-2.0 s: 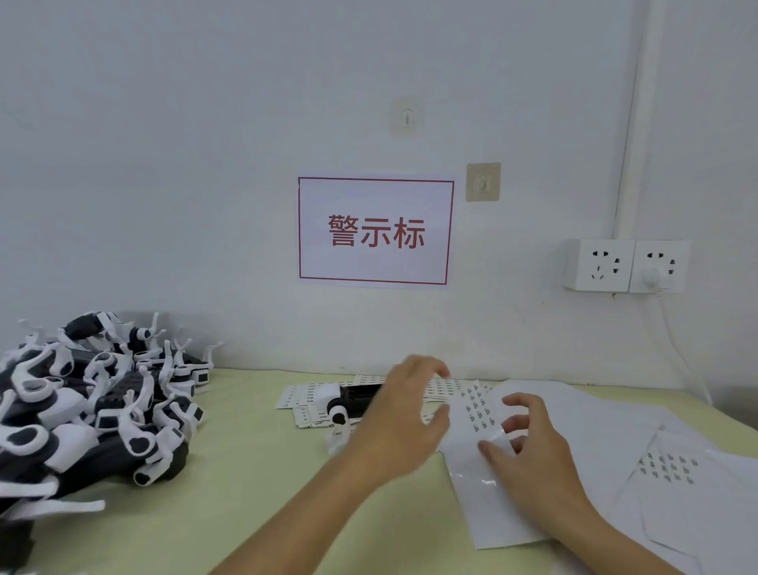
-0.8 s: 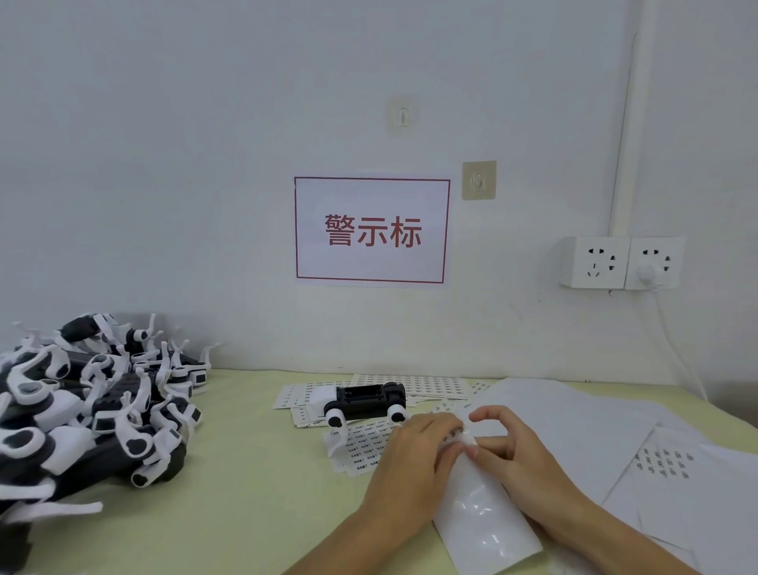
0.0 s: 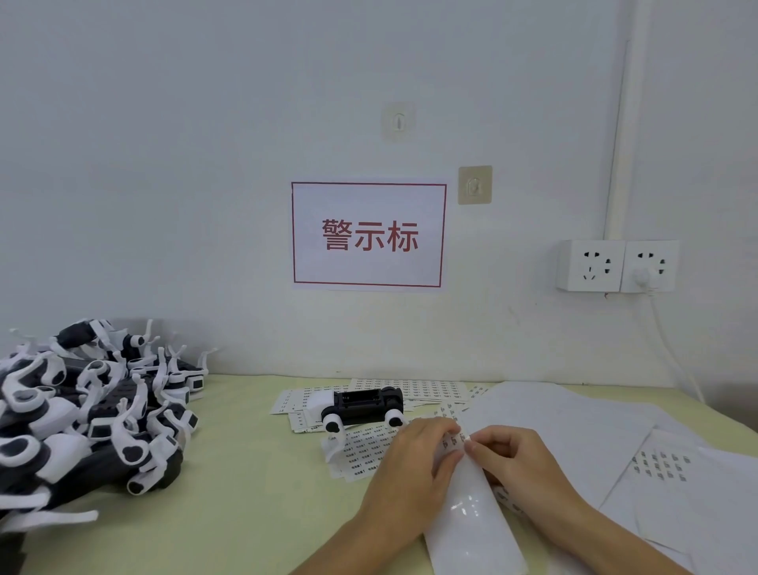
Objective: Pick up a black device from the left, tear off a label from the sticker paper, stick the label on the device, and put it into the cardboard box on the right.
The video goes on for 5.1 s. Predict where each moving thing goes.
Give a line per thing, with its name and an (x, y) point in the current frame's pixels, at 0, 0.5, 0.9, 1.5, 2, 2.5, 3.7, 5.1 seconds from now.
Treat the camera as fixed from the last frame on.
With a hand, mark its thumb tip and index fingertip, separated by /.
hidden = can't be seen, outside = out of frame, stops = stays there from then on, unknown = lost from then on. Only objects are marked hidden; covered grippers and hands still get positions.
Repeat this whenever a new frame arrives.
left hand: (461, 442)/(462, 421) (459, 441)/(456, 444) (453, 440)/(455, 446) (449, 436)/(450, 443) (451, 437)/(455, 446) (463, 444)/(463, 441) (448, 444)/(457, 423) (460, 457)/(490, 410)
right hand: (465, 441)/(458, 455) (458, 453)/(450, 461) (454, 458)/(448, 469) (457, 462)/(449, 472) (457, 463)/(450, 468) (460, 456)/(450, 465) (467, 451)/(451, 451) (496, 421)/(477, 423)

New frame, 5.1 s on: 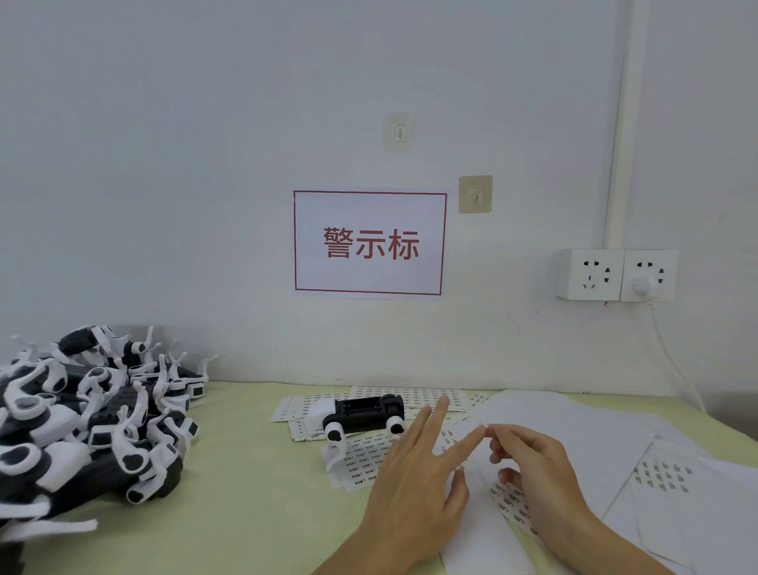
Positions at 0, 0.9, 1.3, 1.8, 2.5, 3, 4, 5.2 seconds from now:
black and white robot dog toy: (359, 415) (359, 415) (359, 415) (359, 415) (359, 415) (366, 404) (437, 401) (436, 400)
small white label: (487, 430) (436, 431) (445, 440) (457, 453) (466, 450) (465, 445) (458, 396) (457, 395)
left hand: (461, 467)/(491, 419) (430, 432)/(440, 445) (430, 439)/(437, 454) (452, 450)/(458, 465) (401, 401)/(412, 374) (378, 419)/(371, 376) (460, 415)/(468, 350) (460, 389)/(467, 347)
right hand: (497, 430)/(477, 432) (458, 465)/(436, 428) (459, 456)/(445, 449) (458, 457)/(457, 467) (467, 453)/(467, 465) (468, 447)/(466, 462) (461, 391)/(461, 402) (460, 393)/(461, 399)

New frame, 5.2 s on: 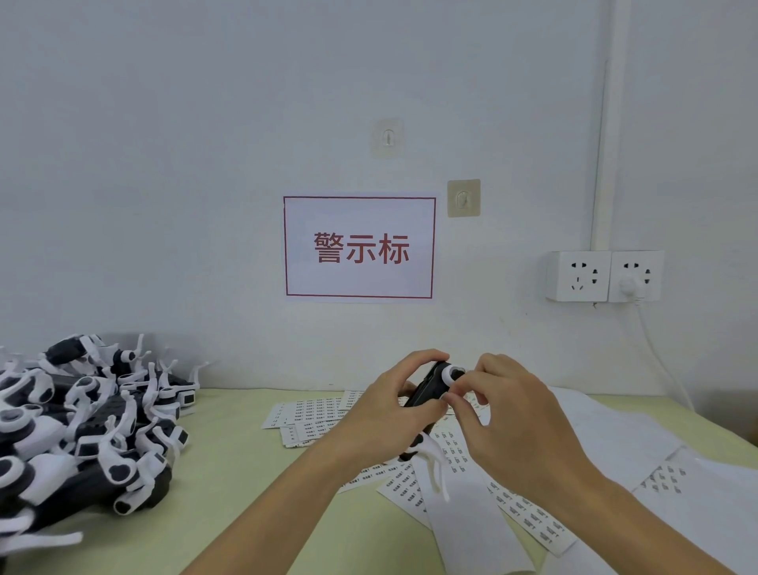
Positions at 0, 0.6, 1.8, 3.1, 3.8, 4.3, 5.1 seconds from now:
black and white robot dog toy: (423, 404) (422, 400) (420, 405) (420, 411) (428, 419) (433, 415) (438, 366)
small white label: (444, 398) (445, 392) hidden (435, 392) (443, 400) (448, 406) (458, 375)
left hand: (447, 392)/(453, 351) (443, 394)/(455, 352) (438, 386)/(446, 349) (442, 401)/(446, 354) (448, 402)/(455, 367) (452, 418)/(447, 359) (430, 378)/(403, 346)
right hand: (447, 397)/(448, 403) (448, 402)/(450, 403) (470, 370)/(445, 363) (458, 377)/(436, 368) (450, 371)/(432, 369) (459, 362)/(446, 351) (480, 361)/(471, 345)

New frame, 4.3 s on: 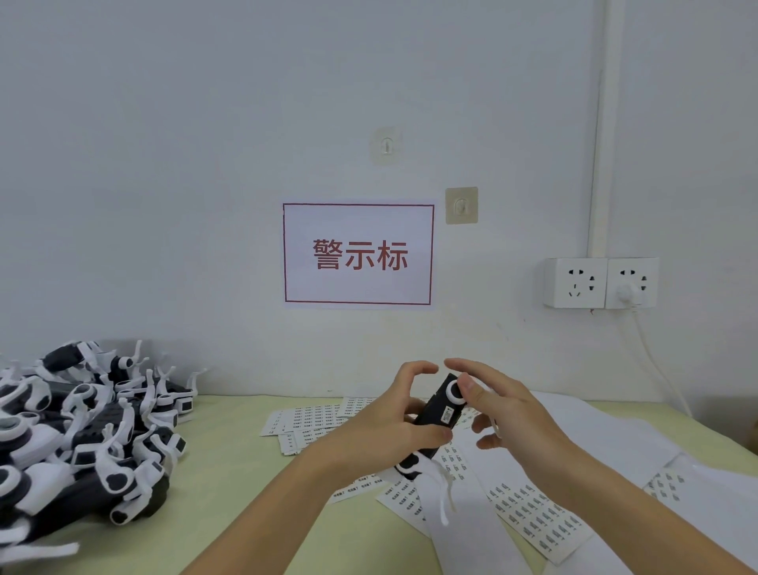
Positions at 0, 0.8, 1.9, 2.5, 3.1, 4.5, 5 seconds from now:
black and white robot dog toy: (432, 423) (436, 373) (540, 402) outside outside hidden hidden
glossy white sticker sheet: (464, 519) (464, 519) (464, 519) (464, 519) hidden (443, 517) (441, 516)
small white label: (447, 414) (457, 383) (565, 391) hidden hidden hidden hidden
left hand: (451, 426)/(446, 367) (429, 385)/(402, 354) (473, 452)/(491, 446) (560, 508)/(615, 507) (629, 504)/(695, 511) (275, 438)/(276, 413) unknown
right hand: (458, 369)/(444, 358) (479, 368)/(470, 353) (579, 376)/(559, 405) outside outside (398, 458)/(383, 442) (394, 462)/(378, 450)

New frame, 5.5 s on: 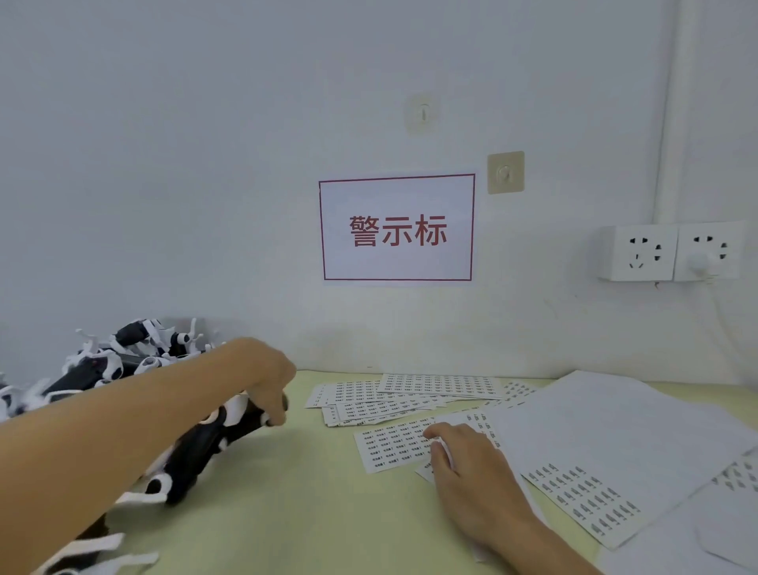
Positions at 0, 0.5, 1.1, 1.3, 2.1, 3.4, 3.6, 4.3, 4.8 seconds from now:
black and white robot dog toy: (246, 415) (368, 354) (421, 386) (445, 405) (425, 414) (367, 405) stops
glossy white sticker sheet: (486, 491) (486, 493) (482, 484) (491, 481) (491, 481) (498, 481) (497, 482) (475, 466) (477, 472)
left hand: (272, 421)/(263, 400) (371, 329)/(352, 335) (454, 413)/(423, 375) (475, 429)/(453, 395) (424, 416)/(436, 390) (483, 459)/(465, 448) (477, 459)/(467, 446) (468, 426)/(464, 400) (462, 422)/(460, 408)
right hand: (433, 434)/(419, 423) (439, 430)/(429, 413) (466, 408)/(449, 401) (461, 393)/(442, 402) (454, 402)/(450, 371) (505, 430)/(510, 409) (485, 432)/(497, 427) (464, 425)/(463, 436) (468, 433)/(467, 444)

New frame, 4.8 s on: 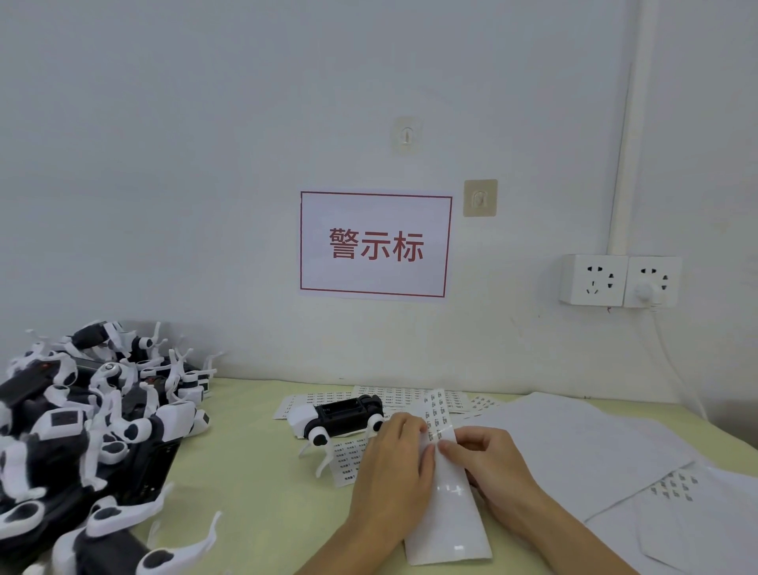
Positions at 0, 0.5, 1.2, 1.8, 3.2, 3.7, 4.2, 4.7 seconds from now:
left hand: (432, 435)/(430, 421) (432, 436)/(435, 429) (427, 432)/(428, 439) (425, 509)/(426, 492) (436, 469)/(430, 472) (434, 468)/(428, 475) (426, 441)/(428, 444) (419, 444)/(428, 454)
right hand: (437, 446)/(436, 456) (437, 445)/(433, 458) (432, 452)/(432, 472) (430, 451)/(432, 469) (433, 455)/(444, 474) (431, 453)/(440, 472) (433, 455)/(452, 475) (436, 453)/(440, 462)

